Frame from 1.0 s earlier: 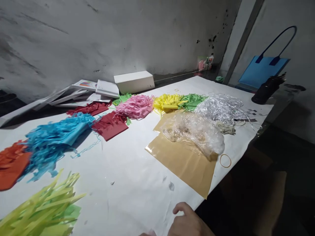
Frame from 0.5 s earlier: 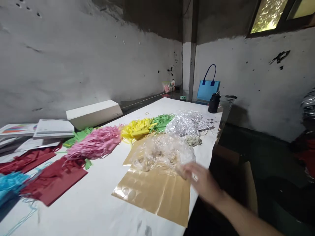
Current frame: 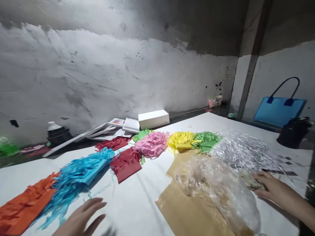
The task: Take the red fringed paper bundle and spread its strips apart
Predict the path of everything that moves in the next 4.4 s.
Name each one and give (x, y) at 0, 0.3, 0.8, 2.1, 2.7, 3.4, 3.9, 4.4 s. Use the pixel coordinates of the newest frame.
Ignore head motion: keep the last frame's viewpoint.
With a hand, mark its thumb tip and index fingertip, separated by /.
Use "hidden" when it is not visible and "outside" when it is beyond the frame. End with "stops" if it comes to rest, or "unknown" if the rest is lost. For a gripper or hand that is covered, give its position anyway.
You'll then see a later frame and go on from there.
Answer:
stack of red fringed paper: (126, 164) (126, 164) (126, 164) (125, 163) (124, 162) (120, 159) (100, 141) (118, 152)
red fringed paper bundle: hidden hidden hidden hidden hidden hidden (144, 162) (146, 178)
left hand: (111, 205)/(110, 200) (122, 180)/(122, 176) (119, 177)/(120, 177) (123, 177)/(122, 177) (124, 176)/(124, 175) (105, 150)/(104, 153) (75, 126)/(77, 128) (116, 159)/(114, 163)
right hand: (254, 183)/(248, 178) (173, 181)/(171, 182) (121, 184)/(123, 179) (125, 182)/(126, 180) (125, 171)/(127, 172) (140, 156)/(142, 155) (160, 161)/(162, 160) (171, 182)/(167, 182)

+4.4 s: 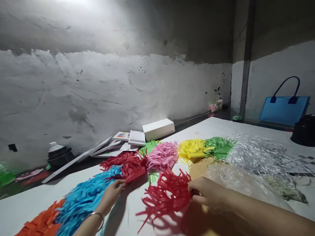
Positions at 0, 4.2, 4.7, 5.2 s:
stack of red fringed paper: (129, 168) (145, 181) stops
red fringed paper bundle: (166, 195) outside outside outside
right hand: (195, 197)/(191, 198) outside outside outside

